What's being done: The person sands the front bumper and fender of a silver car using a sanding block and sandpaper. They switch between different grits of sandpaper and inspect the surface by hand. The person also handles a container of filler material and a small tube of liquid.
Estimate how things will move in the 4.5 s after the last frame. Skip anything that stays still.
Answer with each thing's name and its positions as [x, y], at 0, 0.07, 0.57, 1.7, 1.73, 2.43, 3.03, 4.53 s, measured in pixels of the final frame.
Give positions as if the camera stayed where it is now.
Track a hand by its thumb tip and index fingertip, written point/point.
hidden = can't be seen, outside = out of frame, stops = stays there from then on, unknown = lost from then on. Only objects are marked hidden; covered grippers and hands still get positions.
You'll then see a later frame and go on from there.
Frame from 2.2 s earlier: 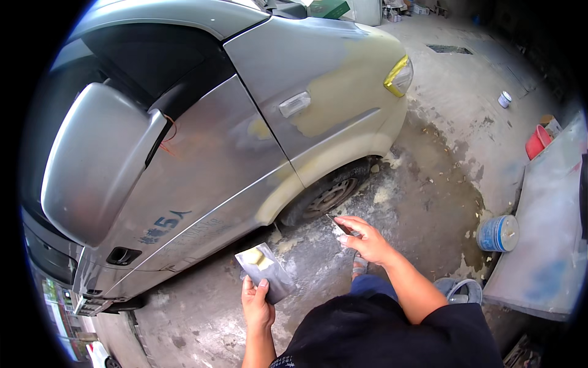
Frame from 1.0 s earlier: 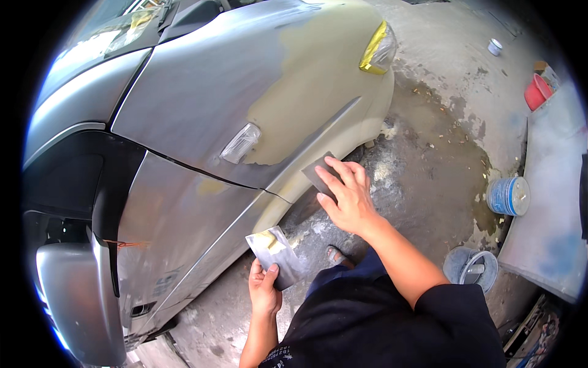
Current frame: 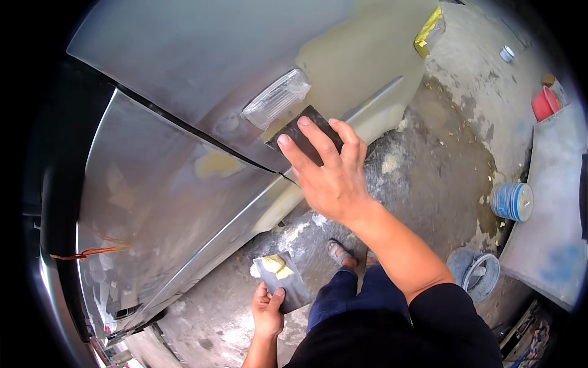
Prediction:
flat steel putty scraper: [282, 282] [286, 281] [299, 270] [282, 238] [276, 242] [272, 247] [272, 244] [248, 250]
flat steel putty scraper: [304, 138] [305, 139] [319, 143] [335, 224] [338, 221] [301, 142] [323, 150] [352, 209]
left hand: [281, 291]/[275, 276] [285, 290]/[279, 275] [300, 279]/[292, 265] [282, 253]/[266, 232] [279, 256]/[261, 235] [277, 261]/[261, 244] [274, 258]/[258, 240] [261, 269]/[237, 248]
right hand: [307, 165]/[286, 143] [310, 166]/[288, 145] [326, 158]/[303, 147] [349, 262]/[331, 245] [347, 247]/[332, 231] [310, 166]/[285, 146] [329, 164]/[307, 153] [354, 235]/[347, 211]

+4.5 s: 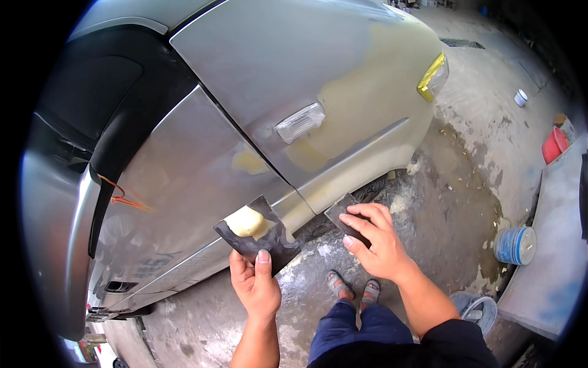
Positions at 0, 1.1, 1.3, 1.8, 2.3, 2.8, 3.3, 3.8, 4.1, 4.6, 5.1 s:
flat steel putty scraper: [257, 236] [267, 244] [267, 241] [263, 241] [271, 234] [244, 238] [243, 236] [264, 230] [267, 219] [319, 250] [345, 271]
flat steel putty scraper: [349, 220] [332, 175] [338, 171] [333, 171] [328, 207] [342, 164] [307, 187] [314, 245] [336, 257] [350, 257] [388, 253]
left hand: [265, 255]/[249, 234] [266, 257]/[257, 235] [266, 255]/[255, 232] [262, 255]/[253, 233] [271, 248]/[259, 223] [244, 252]/[229, 228] [243, 250]/[229, 223] [263, 243]/[249, 218] [264, 241]/[255, 217] [312, 269]/[322, 247] [343, 269]/[344, 248]
right hand: [348, 242]/[344, 221] [321, 193]/[324, 172] [327, 192]/[330, 169] [321, 196]/[326, 171] [321, 234]/[323, 208] [328, 181]/[344, 158] [292, 205]/[306, 179] [322, 263]/[319, 242] [347, 262]/[337, 242] [356, 260]/[357, 239] [404, 265]/[395, 254]

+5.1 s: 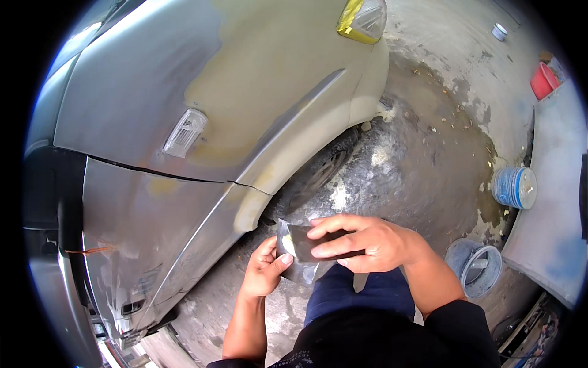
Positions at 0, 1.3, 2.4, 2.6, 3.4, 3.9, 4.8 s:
flat steel putty scraper: [294, 258] [267, 249] [304, 280] [305, 278] [305, 275] [302, 266] [280, 240]
flat steel putty scraper: [320, 243] [327, 220] [311, 149] [312, 147] [307, 153] [305, 154] [300, 149]
left hand: [290, 256]/[291, 234] [273, 264]/[262, 251] [302, 286]/[298, 279] [303, 284]/[300, 278] [303, 281]/[300, 275] [300, 271]/[296, 265] [278, 248]/[270, 237]
right hand: [346, 252]/[322, 247] [334, 242]/[323, 227] [312, 168]/[301, 152] [312, 168]/[300, 151] [312, 173]/[298, 156] [309, 174]/[296, 158] [308, 170]/[292, 152]

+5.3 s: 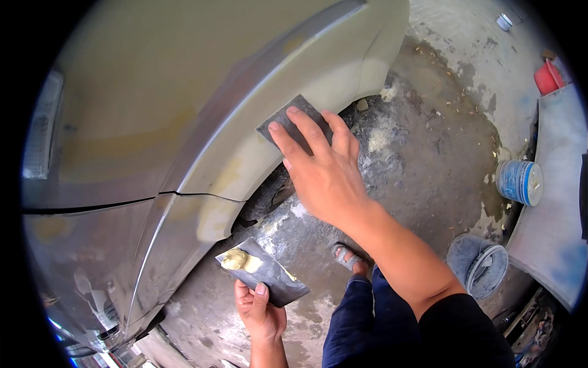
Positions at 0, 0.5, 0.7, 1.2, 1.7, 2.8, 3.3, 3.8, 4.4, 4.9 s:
flat steel putty scraper: [263, 272] [262, 271] [264, 273] [256, 265] [266, 289] outside outside outside [497, 355] [488, 367]
flat steel putty scraper: [295, 127] [304, 150] [285, 136] [298, 276] [370, 265] outside [494, 365] [522, 354] hidden outside
left hand: [261, 286]/[250, 267] [261, 284]/[250, 266] [262, 285]/[251, 268] [257, 279]/[245, 259] [259, 301]/[253, 280] outside outside outside/[489, 359] [494, 364]/[508, 333] [491, 366]/[504, 347]
right hand: [300, 165]/[280, 134] [303, 182]/[287, 151] [290, 171]/[272, 140] [317, 294]/[295, 269] [376, 279]/[356, 257] outside/[392, 365] outside/[513, 336] [528, 357]/[545, 318] unknown

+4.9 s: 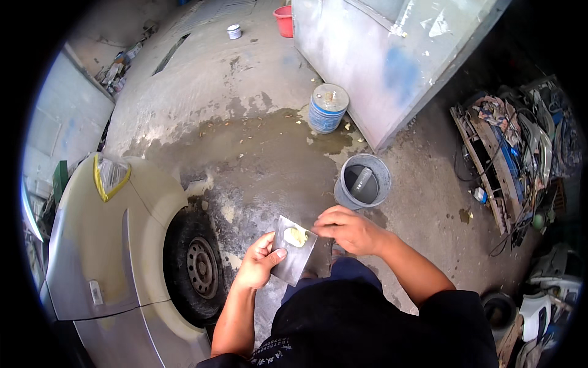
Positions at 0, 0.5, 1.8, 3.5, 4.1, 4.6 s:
flat steel putty scraper: [292, 250] [409, 217] [441, 223] [282, 294] [271, 285] [259, 308]
flat steel putty scraper: [327, 236] [414, 238] [456, 243] [303, 253] [323, 277] [319, 302]
left hand: [285, 249]/[286, 231] [407, 225]/[408, 206] [444, 213]/[445, 211] [279, 302]/[256, 284] [288, 294]/[259, 287] [274, 319]/[247, 309]
right hand: [335, 236]/[315, 232] [419, 242]/[422, 221] [458, 242]/[456, 231] [304, 247]/[289, 232] [318, 271]/[298, 272] [311, 294]/[292, 296]

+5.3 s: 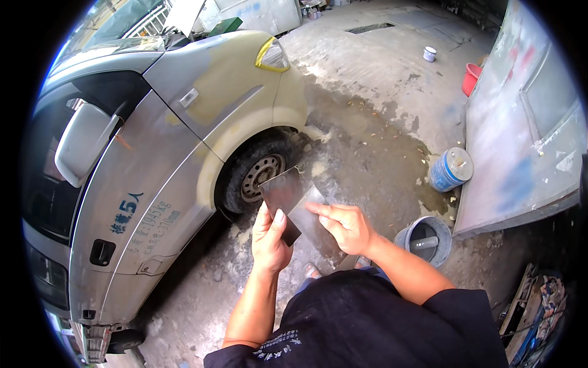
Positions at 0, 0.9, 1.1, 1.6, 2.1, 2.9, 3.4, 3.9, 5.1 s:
flat steel putty scraper: [284, 200] [285, 195] [286, 194] [283, 190] [286, 185] [275, 200] [272, 218] [272, 221] [293, 216]
flat steel putty scraper: [318, 223] [307, 255] [306, 254] [301, 250] [303, 229] [304, 220] [315, 212] [320, 186] [357, 212]
left hand: [283, 216]/[281, 190] [285, 237]/[276, 195] [282, 235]/[273, 194] [273, 243]/[275, 191] [273, 226]/[277, 193] [268, 218]/[269, 195] [267, 226]/[264, 200] [267, 222]/[265, 211] [294, 213]/[289, 202]
right hand: [323, 220]/[309, 208] [304, 234]/[287, 219] [304, 232]/[286, 217] [300, 233]/[279, 217] [306, 213]/[291, 196] [309, 214]/[292, 199] [318, 205]/[302, 196] [329, 192]/[324, 166] [356, 205]/[351, 196]

